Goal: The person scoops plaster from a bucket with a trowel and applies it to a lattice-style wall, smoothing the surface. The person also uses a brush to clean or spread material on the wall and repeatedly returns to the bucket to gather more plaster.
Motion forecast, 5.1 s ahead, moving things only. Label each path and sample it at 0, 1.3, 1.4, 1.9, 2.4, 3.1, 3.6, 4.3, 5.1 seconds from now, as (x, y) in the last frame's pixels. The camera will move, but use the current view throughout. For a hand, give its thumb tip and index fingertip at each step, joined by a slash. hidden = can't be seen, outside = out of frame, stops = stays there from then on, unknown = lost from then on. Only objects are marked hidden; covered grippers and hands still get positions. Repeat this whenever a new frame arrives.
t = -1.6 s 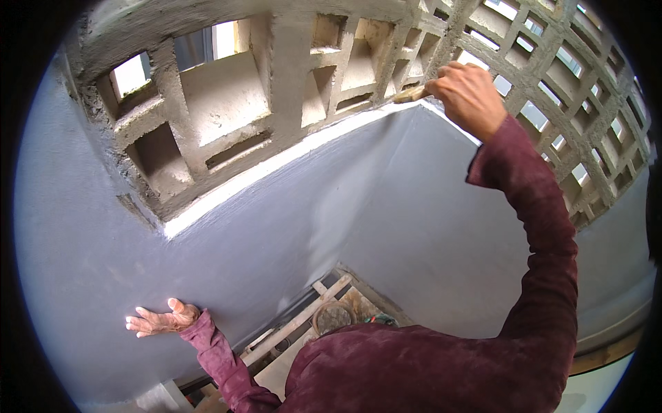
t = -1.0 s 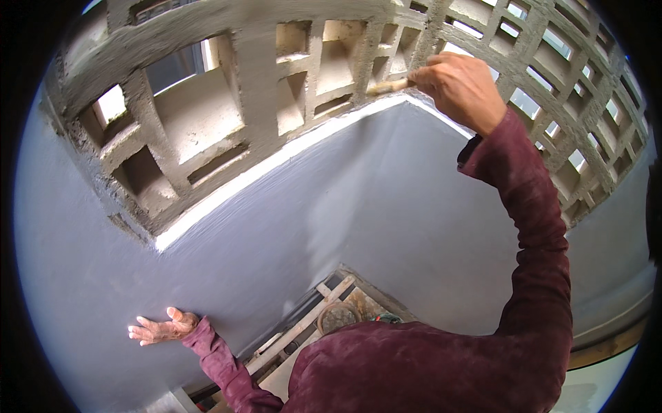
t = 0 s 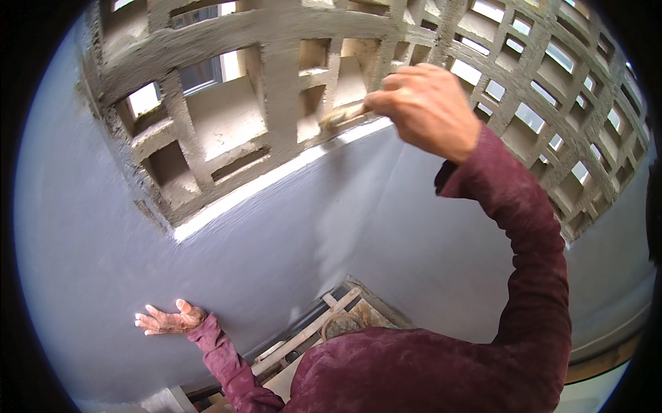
small wooden-handled brush: (344, 116) (437, 106) (428, 106) (430, 102) (407, 115) (421, 355) (393, 352) (388, 348) (388, 348)
left hand: (179, 301)/(144, 306) (171, 297)/(139, 302) (169, 298)/(136, 303) (167, 292)/(136, 298) (171, 292)/(138, 299) (291, 383)/(286, 369) (331, 410)/(319, 389) (324, 399)/(318, 390) (330, 395)/(321, 390)
right hand: (390, 104)/(388, 107) (446, 132)/(447, 115) (433, 134)/(436, 119) (428, 126)/(431, 112) (411, 145)/(413, 130) (417, 361)/(416, 360) (391, 359)/(390, 354) (355, 358)/(357, 359) (364, 350)/(363, 345)

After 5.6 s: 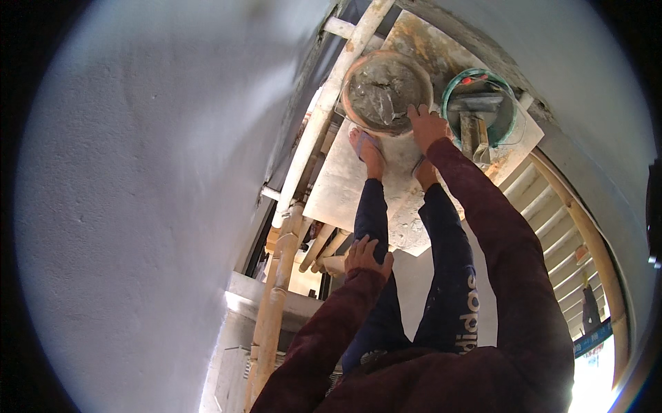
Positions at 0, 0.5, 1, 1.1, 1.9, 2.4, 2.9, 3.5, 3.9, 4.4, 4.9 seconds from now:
pointed metal trowel with wooden handle: (387, 107) (377, 110) (389, 110) (397, 98) hidden hidden hidden hidden hidden hidden hidden
left hand: (389, 257)/(376, 241) (385, 257)/(371, 241) (381, 244)/(369, 230) (373, 221)/(359, 208) outside outside outside stops
right hand: (421, 124)/(415, 108) (408, 136)/(405, 124) (413, 141)/(413, 125) (429, 132)/(430, 114) unknown

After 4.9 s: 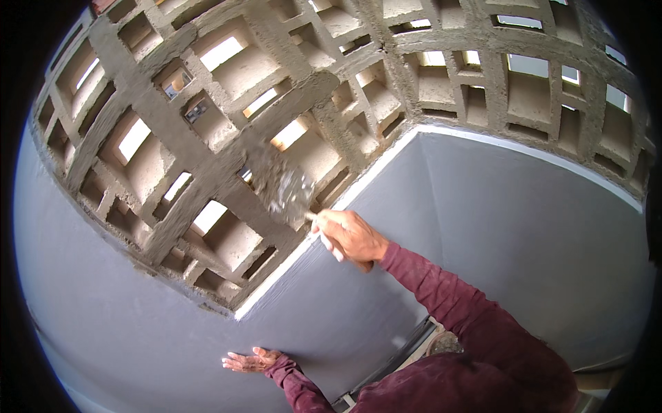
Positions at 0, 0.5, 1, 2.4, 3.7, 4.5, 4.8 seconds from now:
pointed metal trowel with wooden handle: (287, 191) (329, 152) (313, 166) (462, 361) (436, 360) (475, 299) (442, 158)
right hand: (321, 221)/(320, 236) (357, 184)/(351, 200) (347, 194)/(338, 212) (473, 377)/(473, 369) (445, 374)/(446, 372) (476, 331)/(476, 322) (458, 208)/(457, 199)

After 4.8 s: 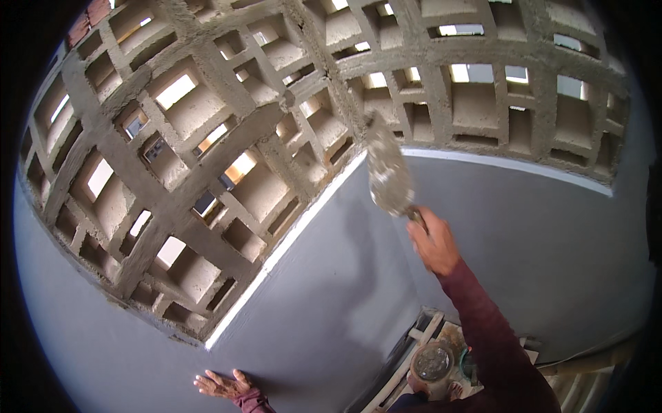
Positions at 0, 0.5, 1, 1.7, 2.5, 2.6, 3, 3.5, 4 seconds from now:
pointed metal trowel with wooden handle: (391, 180) (345, 118) (329, 132) (339, 125) (333, 121) (319, 138) (313, 139) (308, 152) (351, 229)
right hand: (411, 228)/(411, 218) (366, 158)/(375, 147) (352, 174)/(359, 155) (361, 167)/(368, 150) (353, 167)/(360, 153) (351, 177)/(358, 163) (346, 180)/(351, 162) (342, 184)/(348, 167) (378, 254)/(382, 233)

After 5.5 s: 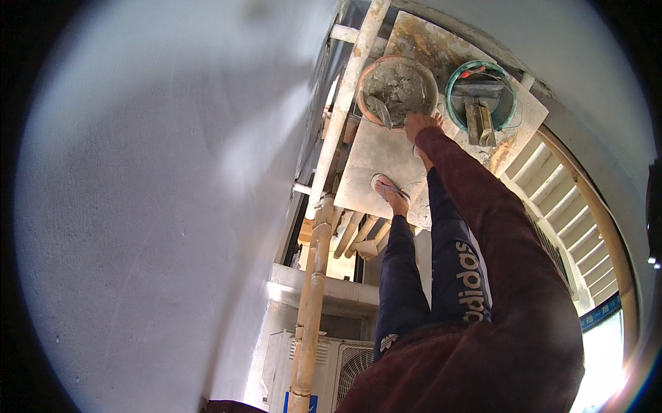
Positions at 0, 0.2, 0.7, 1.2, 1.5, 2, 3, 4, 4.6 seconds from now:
pointed metal trowel with wooden handle: (384, 113) (383, 113) (400, 142) hidden hidden hidden hidden hidden hidden
right hand: (407, 127)/(413, 123) (408, 136)/(411, 130) (430, 169)/(430, 156) unknown

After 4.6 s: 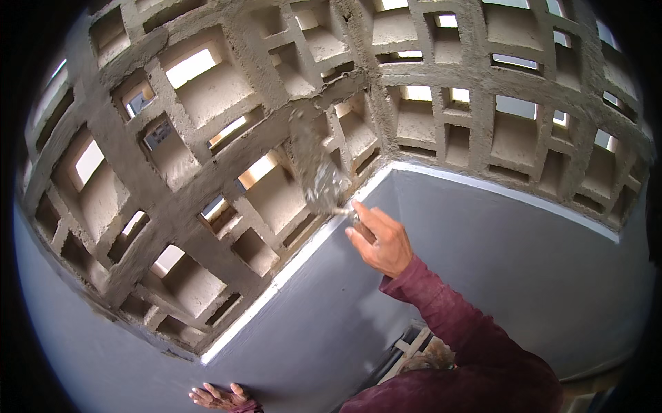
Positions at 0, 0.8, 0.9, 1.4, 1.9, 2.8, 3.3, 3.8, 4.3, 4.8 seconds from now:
pointed metal trowel with wooden handle: (323, 179) (334, 150) (323, 172) (311, 179) (313, 193) (317, 188) (316, 184) (343, 143) (363, 113) (375, 136)
right hand: (356, 230)/(360, 200) (355, 209)/(362, 178) (350, 223)/(352, 191) (353, 229)/(354, 197) (358, 235)/(357, 204) (353, 234)/(354, 205) (354, 230)/(356, 198) (374, 193)/(379, 165) (381, 160)/(386, 141) (394, 185)/(400, 167)

